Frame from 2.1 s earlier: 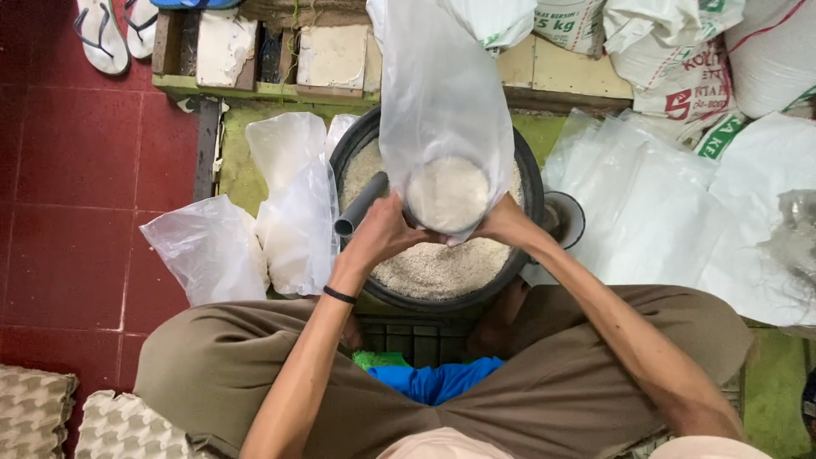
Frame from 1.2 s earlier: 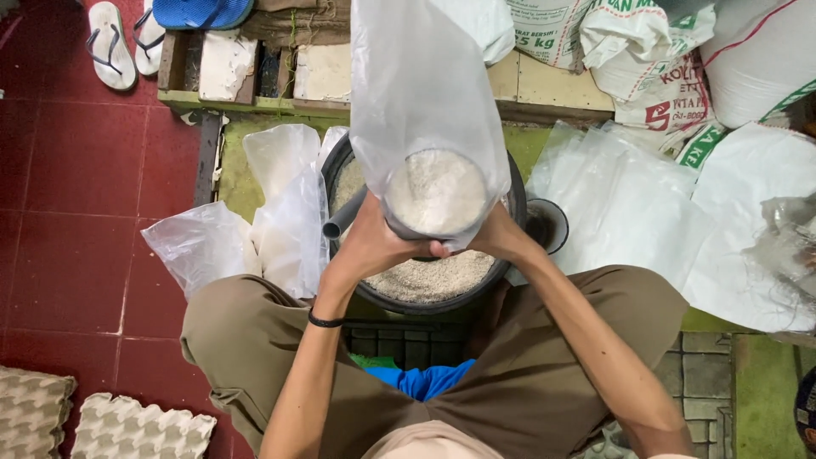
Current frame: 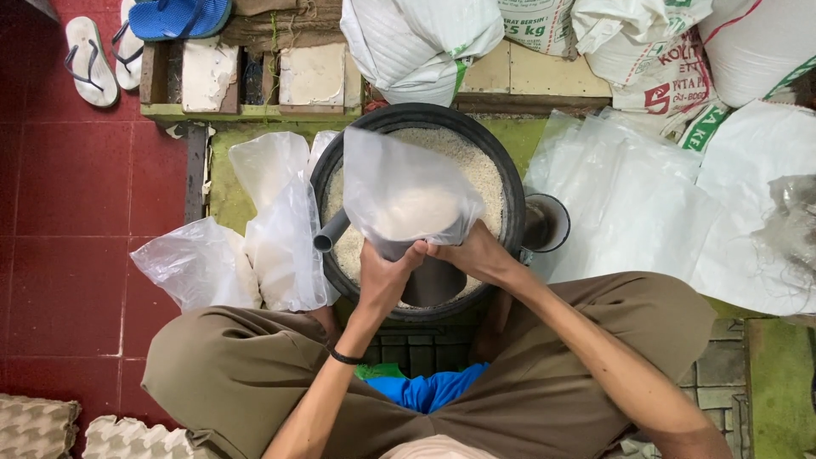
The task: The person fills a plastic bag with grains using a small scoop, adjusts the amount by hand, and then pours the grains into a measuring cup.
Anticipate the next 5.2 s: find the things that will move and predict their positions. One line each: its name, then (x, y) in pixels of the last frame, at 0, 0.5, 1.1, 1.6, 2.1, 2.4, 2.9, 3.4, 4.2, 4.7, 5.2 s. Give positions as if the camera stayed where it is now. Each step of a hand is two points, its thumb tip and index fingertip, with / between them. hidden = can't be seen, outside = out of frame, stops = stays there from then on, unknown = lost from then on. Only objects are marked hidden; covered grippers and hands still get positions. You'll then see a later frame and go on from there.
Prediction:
translucent plastic bag: (405, 189) (406, 204) (408, 206) (406, 205) (406, 202) (405, 202) (406, 198) (406, 197) (408, 194) (403, 181) (398, 179)
dark gray cylindrical measuring cup: (425, 242) (422, 251) (423, 254) (423, 256) (423, 255) (423, 256) (427, 252) (426, 251) (422, 248) (408, 229) (413, 229)
left hand: (438, 239)/(399, 211) (426, 230)/(393, 215) (427, 223)/(395, 214) (428, 218)/(399, 214) (426, 216)/(401, 218) (426, 212)/(401, 218) (422, 212)/(404, 214) (425, 210)/(405, 219) (430, 205)/(393, 211) (398, 190)/(378, 176) (409, 191)/(379, 166)
right hand: (406, 247)/(423, 200) (400, 235)/(417, 201) (396, 227)/(417, 201) (410, 230)/(427, 224) (413, 229)/(426, 229) (407, 225)/(422, 228) (425, 216)/(426, 221) (417, 208)/(418, 218) (425, 202)/(417, 219) (399, 171)/(406, 202) (408, 157)/(405, 181)

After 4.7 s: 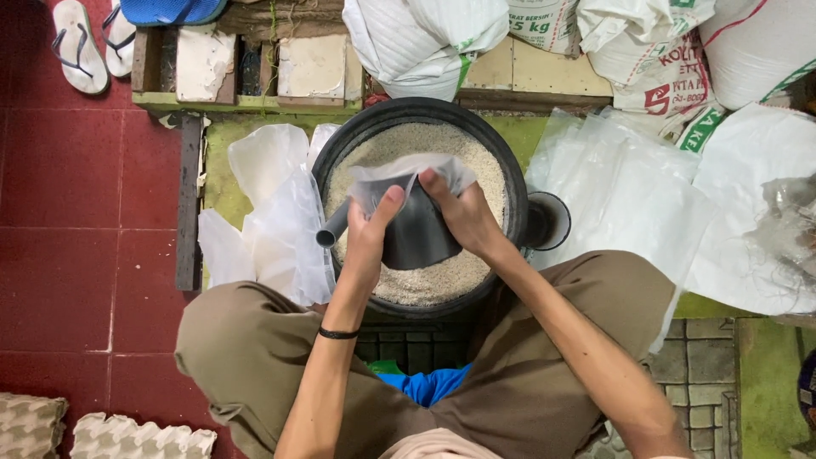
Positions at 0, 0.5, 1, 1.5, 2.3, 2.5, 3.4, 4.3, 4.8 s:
left hand: (406, 182)/(382, 169) (416, 184)/(384, 159) (430, 153)/(381, 174) (430, 160)/(405, 174) (404, 163)/(409, 186) (404, 162)/(408, 185) (401, 161)/(407, 181) (404, 160)/(404, 172) (402, 161)/(400, 175)
right hand: (406, 163)/(411, 195) (419, 148)/(411, 174) (436, 142)/(422, 181) (432, 147)/(416, 179) (427, 145)/(412, 198) (429, 149)/(415, 202) (429, 148)/(415, 198) (431, 152)/(413, 177) (430, 152)/(409, 182)

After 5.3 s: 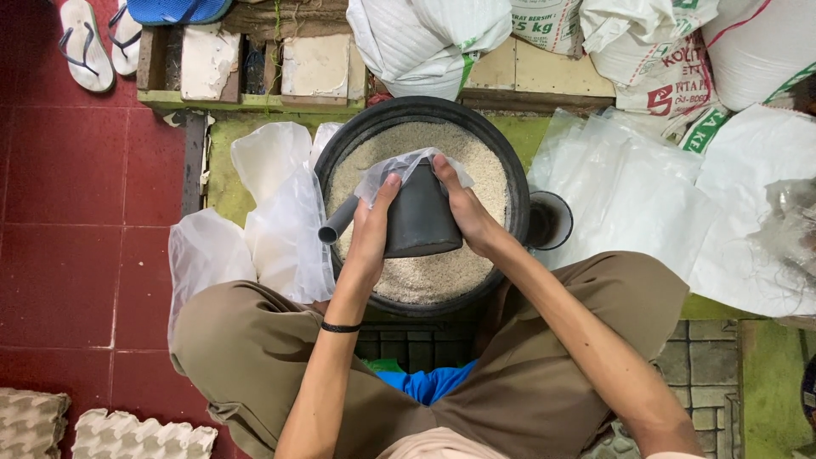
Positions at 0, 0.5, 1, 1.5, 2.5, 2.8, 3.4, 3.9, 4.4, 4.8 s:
left hand: (401, 161)/(399, 172) (399, 168)/(401, 173) (399, 169)/(403, 175) (399, 172)/(404, 174) (399, 170)/(401, 169) (400, 169)/(399, 165) (395, 170)/(395, 169) (389, 168)/(399, 174) stops
right hand: (430, 150)/(411, 177) (431, 149)/(421, 167) (428, 152)/(425, 160) (426, 143)/(422, 159) (432, 138)/(417, 158) (435, 140)/(419, 163) (434, 134)/(419, 159) (444, 136)/(418, 162) stops

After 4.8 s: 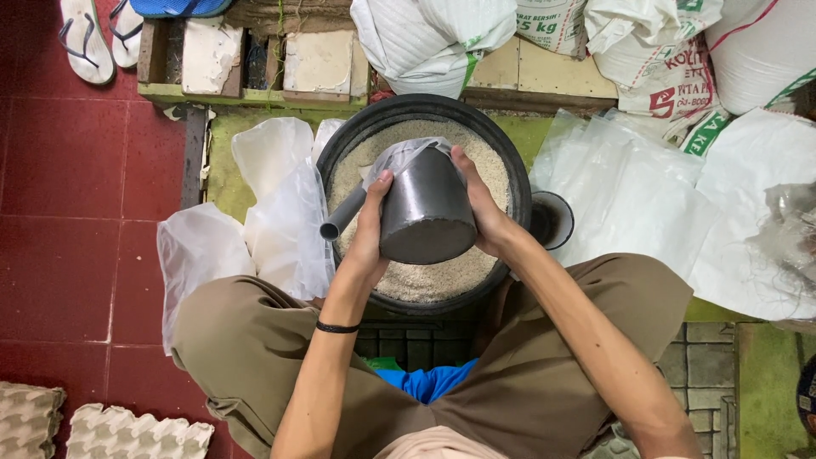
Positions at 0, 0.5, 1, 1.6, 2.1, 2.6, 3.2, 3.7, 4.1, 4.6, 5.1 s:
translucent plastic bag: (408, 150) (407, 148) (405, 146) (407, 145) (406, 144) (402, 140) (380, 159) (385, 168) (385, 176) (400, 176) (434, 159)
dark gray cylindrical measuring cup: (426, 207) (427, 206) (426, 205) (429, 204) (430, 202) (428, 199) (437, 196) (468, 176) (470, 166) (501, 173) (757, 70)
left hand: (390, 168)/(409, 175) (387, 166)/(409, 172) (380, 168)/(398, 167) (375, 174)/(390, 173) (373, 166)/(403, 168) (369, 162)/(372, 168) (379, 201)/(392, 210) (373, 195)/(375, 185) (383, 196)/(374, 184) (385, 183)/(381, 202) (370, 213)/(362, 229)
right hand: (455, 137)/(421, 163) (461, 140)/(426, 163) (473, 144)/(437, 164) (476, 139)/(437, 162) (475, 140)/(434, 163) (462, 143)/(415, 171) (481, 154)/(432, 190) (516, 143)/(451, 176) (528, 138)/(458, 166) (569, 139)/(461, 162) outside/(746, 42)

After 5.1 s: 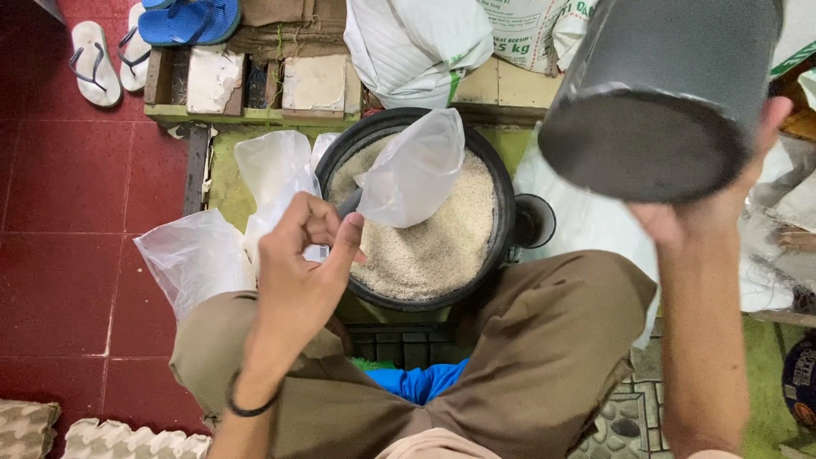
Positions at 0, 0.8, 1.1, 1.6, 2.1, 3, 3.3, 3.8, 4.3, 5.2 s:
translucent plastic bag: (411, 170) (417, 171) (417, 171) (417, 176) (409, 186) (413, 181) (423, 166) (432, 162) (417, 162) (441, 158)
dark gray cylindrical measuring cup: (659, 89) (534, 162) (530, 167) (527, 175) stops
left hand: (356, 218)/(349, 233) (359, 178)/(376, 165) (363, 178)/(384, 167) (381, 186)/(386, 170) (367, 192)/(371, 187) (347, 169)/(370, 157) (348, 142)/(380, 129) (351, 144)/(390, 141) (330, 131)/(349, 123) (379, 190)/(378, 149)
right hand: (792, 102)/(667, 68) (531, 168)/(545, 182) (526, 190)/(530, 190) (492, 142)/(509, 160) (447, 186)/(445, 177) (472, 169)/(461, 172) (504, 156)/(483, 144) (518, 138)/(488, 134) (484, 180)/(483, 158) (484, 171)/(486, 172)

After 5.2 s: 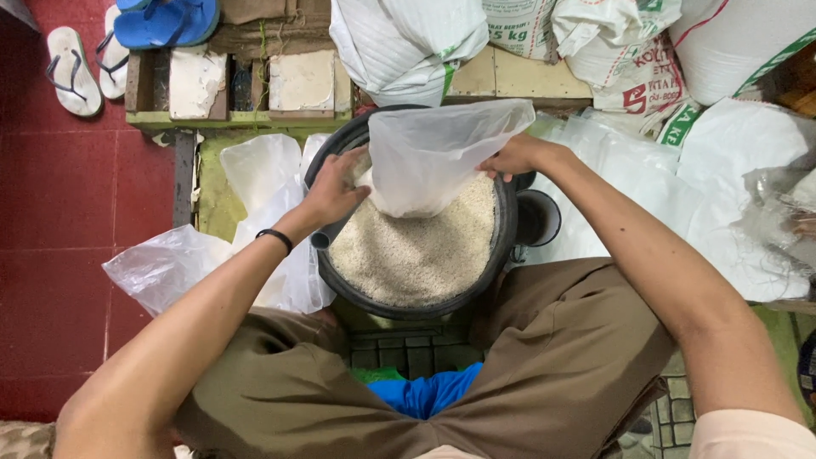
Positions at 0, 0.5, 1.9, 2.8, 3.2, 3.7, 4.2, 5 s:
translucent plastic bag: (433, 157) (419, 156) (412, 134) (421, 142) (420, 147) (420, 144) (416, 141) (412, 146)
left hand: (369, 194)/(367, 151) (361, 159)/(358, 163) (351, 129)/(339, 131) (352, 121)/(338, 98) (363, 163)/(363, 147) (360, 142)/(369, 142) (371, 137)/(361, 172) (356, 128)/(331, 122)
right hand: (480, 168)/(482, 168) (473, 159)/(476, 153) (480, 87)/(485, 73) (517, 50)/(512, 82) (471, 166)/(467, 109) (439, 162)/(440, 143) (444, 147)/(438, 150) (462, 102)/(478, 93)

